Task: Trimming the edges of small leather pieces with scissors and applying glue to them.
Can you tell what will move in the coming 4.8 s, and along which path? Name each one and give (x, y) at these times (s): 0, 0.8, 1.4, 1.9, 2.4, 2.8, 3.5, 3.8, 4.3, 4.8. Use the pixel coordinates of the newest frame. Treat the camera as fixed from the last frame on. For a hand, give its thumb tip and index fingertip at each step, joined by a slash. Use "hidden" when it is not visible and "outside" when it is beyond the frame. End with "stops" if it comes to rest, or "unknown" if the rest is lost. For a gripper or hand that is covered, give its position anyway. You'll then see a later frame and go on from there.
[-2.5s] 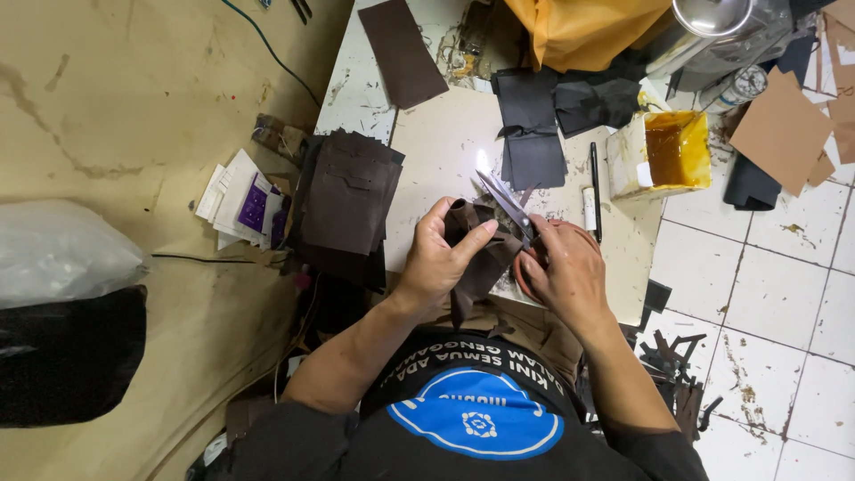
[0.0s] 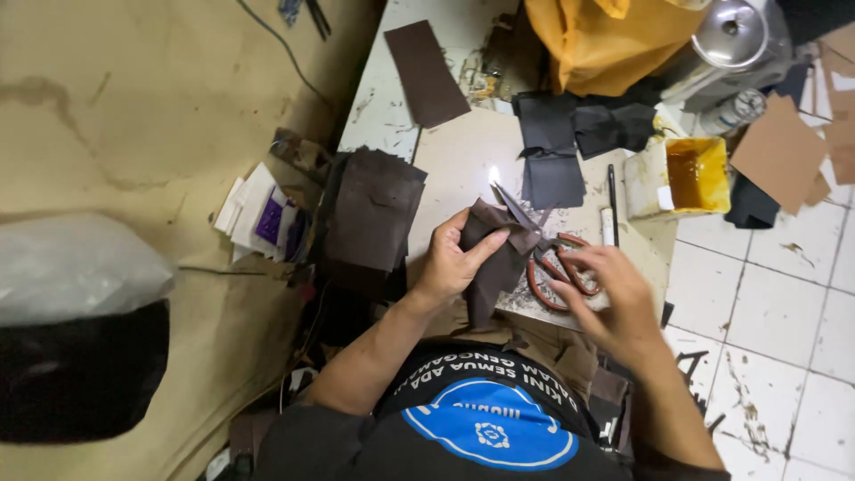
red-handled scissors: (537, 240) (536, 247) (586, 159) (576, 128) stops
dark brown leather piece: (493, 254) (492, 268) (492, 274) (492, 277) (489, 275) (545, 266) (554, 279) stops
square glue container: (679, 178) (679, 178) (679, 178) (679, 178) (679, 178) (679, 178) (683, 181) (682, 182) (684, 185) (687, 212)
thin glue applicator stick: hidden hidden hidden hidden hidden hidden (743, 127) (759, 162) (735, 172) (750, 161)
left hand: (511, 233)/(506, 216) (499, 247)/(497, 232) (491, 243)/(488, 231) (495, 246)/(490, 234) (487, 237)/(483, 227) (525, 250)/(507, 211) (690, 235)/(650, 128) (681, 225)/(677, 151) (654, 230)/(681, 136) (651, 239)/(648, 172)
right hand: (555, 289)/(567, 256) (542, 276)/(544, 241) (569, 183)/(593, 167) (562, 151)/(584, 138) (555, 188)/(561, 173) (560, 271)/(564, 270) (773, 81)/(766, 86) (844, 120)/(815, 135) (732, 177)/(727, 168) (728, 214)/(762, 166)

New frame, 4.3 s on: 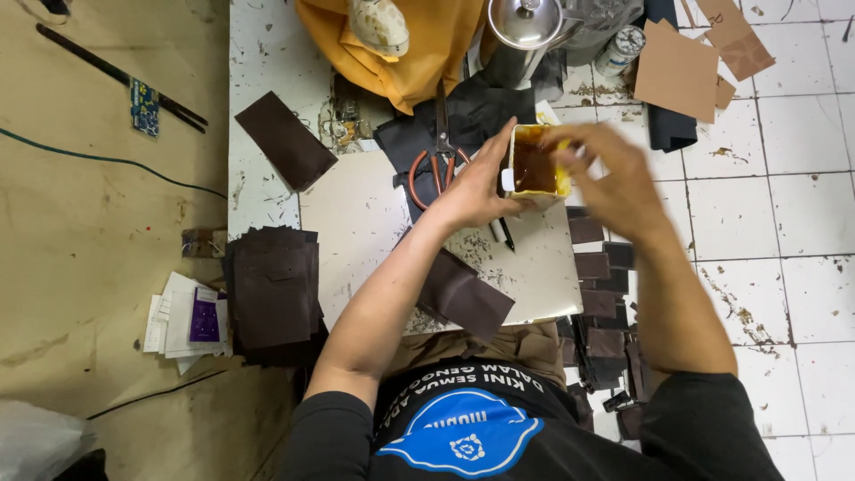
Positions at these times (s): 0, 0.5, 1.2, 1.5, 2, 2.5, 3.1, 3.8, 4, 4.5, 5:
dark brown leather piece: (453, 285) (453, 285) (453, 285) (453, 285) (453, 285) (453, 285) (453, 285) (474, 296) (472, 295) (470, 296) (459, 301)
square glue container: (537, 163) (550, 185) (582, 158) (613, 129) (582, 126) (683, 122) (541, 165) stops
glue-stained white paper: hidden (580, 224) (583, 218) (584, 201) (551, 197) (519, 155) (507, 122) (571, 159) stops
thin glue applicator stick: (558, 144) (571, 128) (588, 108) (662, 68) (623, 68) (754, 65) (584, 118) hidden hidden hidden hidden
left hand: (531, 211)/(517, 121) (525, 222)/(499, 163) (557, 245)/(579, 221) (563, 238)/(549, 162) (547, 174)/(534, 160) (494, 157)/(500, 153) (483, 142)/(486, 128) (474, 251)/(469, 264) (466, 271)/(461, 285) (472, 284)/(467, 297) (419, 296)/(420, 312)
right hand: (556, 149)/(552, 142) (574, 180)/(587, 126) (575, 195)/(630, 138) (594, 160)/(670, 117) (569, 152)/(644, 122) (682, 152)/(752, 143) (517, 198)/(581, 180) (505, 262)/(522, 243) (507, 261)/(520, 245) (507, 266)/(514, 252) (546, 257)/(550, 249)

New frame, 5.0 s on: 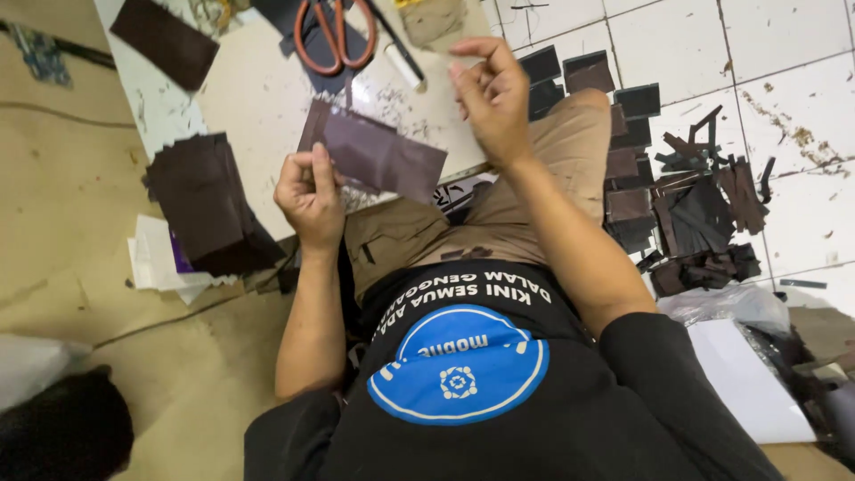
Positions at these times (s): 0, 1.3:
dark brown leather piece: (373, 151) (408, 88)
left hand: (319, 151)/(331, 171) (438, 132)/(422, 113)
right hand: (455, 68)/(456, 55) (439, 93)/(435, 83)

